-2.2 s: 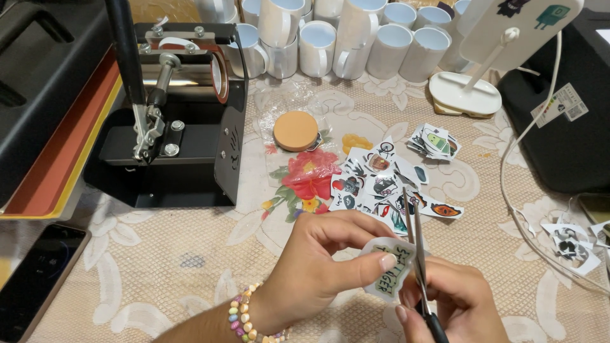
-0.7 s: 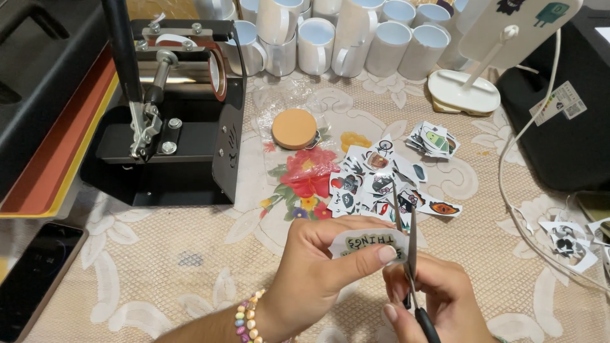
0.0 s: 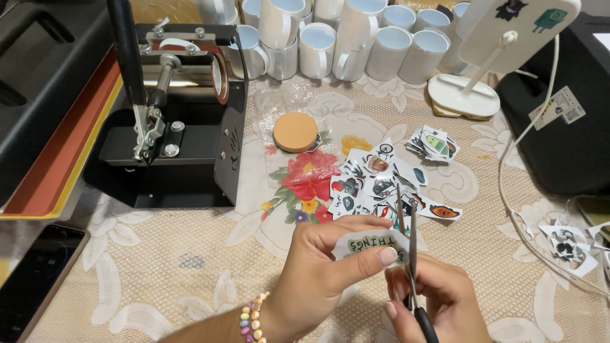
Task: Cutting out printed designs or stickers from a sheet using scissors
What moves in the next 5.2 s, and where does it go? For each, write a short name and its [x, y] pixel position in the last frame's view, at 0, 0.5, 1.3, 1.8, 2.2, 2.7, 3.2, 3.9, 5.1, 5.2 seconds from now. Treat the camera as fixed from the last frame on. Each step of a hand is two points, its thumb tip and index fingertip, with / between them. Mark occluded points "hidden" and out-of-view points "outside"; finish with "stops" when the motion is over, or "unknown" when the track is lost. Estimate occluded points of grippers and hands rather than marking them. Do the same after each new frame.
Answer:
Stranger Things lettering sticker: [374, 250] [375, 251] [379, 252] [374, 252] [370, 259] [381, 240] [383, 245] [385, 250] [378, 262] [379, 264]
left hand: [392, 255]/[395, 244] [394, 255]/[399, 247] [396, 263]/[398, 251] [393, 266]/[399, 249] [382, 278]/[384, 264] [391, 259]/[394, 255] [388, 266]/[377, 269] [390, 273]/[376, 273] [397, 279]/[402, 260] [398, 280]/[403, 266]
right hand: [383, 301]/[398, 299] [385, 297]/[402, 298] [389, 294]/[400, 293] [389, 301]/[405, 306] [394, 317]/[412, 320] [386, 310]/[405, 313] [382, 311]/[400, 311] [384, 317]/[397, 315] [391, 310]/[400, 310] [390, 308]/[401, 310]

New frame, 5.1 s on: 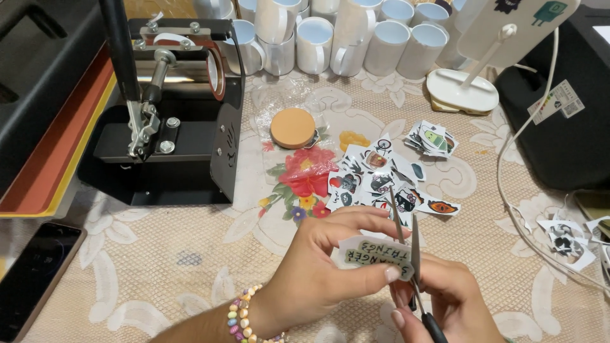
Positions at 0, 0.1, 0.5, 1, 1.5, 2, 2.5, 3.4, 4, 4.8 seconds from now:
Stranger Things lettering sticker: [376, 257] [376, 259] [380, 265] [381, 260] [382, 247] [384, 255] [387, 262] [381, 237] [375, 233] [381, 247]
left hand: [394, 274]/[399, 254] [395, 275]/[400, 260] [404, 283]/[401, 278] [401, 279]/[388, 279] [394, 256]/[395, 252] [398, 265]/[397, 261] [404, 276]/[395, 275] [386, 247]/[382, 254] [371, 237]/[352, 247] [385, 255]/[380, 257]
right hand: [388, 305]/[398, 305] [388, 303]/[398, 305] [388, 300]/[405, 308] [391, 299]/[405, 306] [394, 298]/[414, 306] [394, 299]/[410, 304] [392, 296]/[405, 303] [393, 298]/[414, 306] [384, 307]/[405, 312] [387, 305]/[408, 310]

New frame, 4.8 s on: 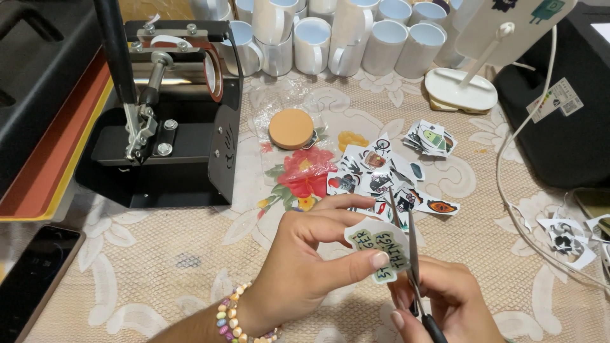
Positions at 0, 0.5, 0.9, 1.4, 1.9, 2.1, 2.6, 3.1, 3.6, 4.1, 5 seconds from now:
black-handled scissors: [415, 284] [414, 282] [408, 279] [405, 268] [407, 267] [407, 267] [405, 278] [405, 282] [411, 280] [415, 277] [405, 279]
Stranger Things lettering sticker: [379, 249] [379, 246] [377, 245] [375, 237] [377, 238] [378, 240] [373, 253] [373, 258] [381, 256] [383, 251] [371, 248]
left hand: [383, 257]/[378, 258] [381, 250]/[363, 265] [379, 250]/[364, 261] [378, 244]/[368, 249] [381, 246]/[381, 240] [383, 249]/[375, 252] [377, 264]/[350, 270] [376, 271]/[360, 269] [382, 269]/[368, 267] [383, 265]/[363, 262] [372, 251]/[357, 254]
right hand: [386, 306]/[407, 311] [389, 304]/[408, 309] [384, 302]/[400, 302] [381, 291]/[402, 296] [383, 288]/[401, 295] [384, 289]/[400, 294] [385, 303]/[398, 303] [382, 306]/[371, 284] [388, 301]/[402, 305] [391, 295]/[407, 302] [385, 302]/[403, 306]

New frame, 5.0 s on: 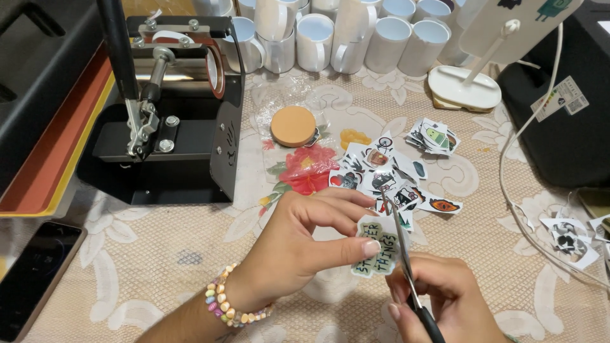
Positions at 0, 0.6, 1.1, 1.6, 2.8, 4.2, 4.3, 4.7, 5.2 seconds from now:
Stranger Things lettering sticker: [376, 247] [379, 255] [386, 257] [391, 259] [388, 254] [375, 232] [374, 240] [382, 249] [378, 254]
left hand: [376, 250]/[361, 253] [382, 260]/[360, 261] [385, 261]/[364, 263] [389, 266]/[362, 265] [382, 259]/[365, 258] [380, 237]/[384, 224] [383, 245]/[384, 240] [389, 258]/[383, 256] [381, 263]/[367, 264]

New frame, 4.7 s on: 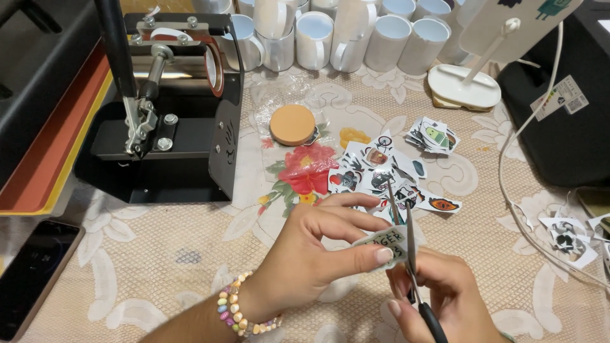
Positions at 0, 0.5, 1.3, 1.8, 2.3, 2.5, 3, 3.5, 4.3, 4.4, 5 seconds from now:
Stranger Things lettering sticker: [382, 248] [378, 253] [382, 259] [375, 264] [377, 265] [380, 266] [389, 268] [399, 275] [394, 272] [392, 271] [381, 262]
left hand: [389, 257]/[383, 255] [381, 262]/[367, 263] [388, 268]/[382, 257] [381, 246]/[377, 255] [384, 249]/[374, 259] [385, 255]/[379, 256] [385, 262]/[383, 259] [391, 269]/[382, 272] [388, 262]/[383, 263] [387, 261]/[382, 261] [382, 248]/[374, 254]
right hand: [389, 297]/[409, 300] [387, 303]/[405, 306] [387, 303]/[399, 303] [382, 307]/[396, 307] [384, 307]/[404, 310] [384, 306]/[387, 304] [387, 301]/[397, 308] [389, 302]/[382, 289] [392, 299]/[383, 286] [390, 297]/[382, 287] [393, 301]/[406, 308]

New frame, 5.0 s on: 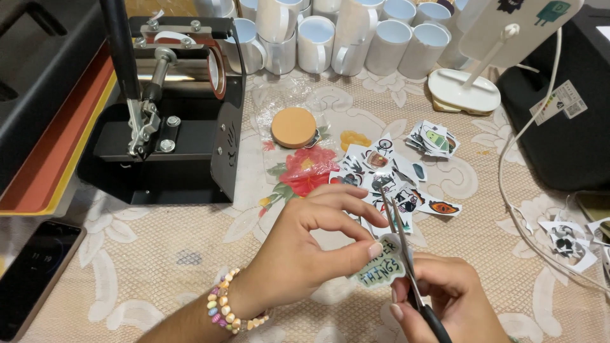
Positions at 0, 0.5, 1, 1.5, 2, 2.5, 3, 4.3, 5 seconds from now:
Stranger Things lettering sticker: [379, 262] [368, 259] [375, 249] [376, 259] [372, 261] [379, 264] [387, 266] [366, 247] [359, 237]
left hand: [381, 249]/[373, 254] [375, 244]/[367, 249] [383, 245]/[382, 240] [383, 252]/[381, 255] [383, 253]/[377, 258] [389, 255]/[383, 259] [392, 265]/[386, 265] [383, 245]/[380, 241] [378, 236]/[379, 228]

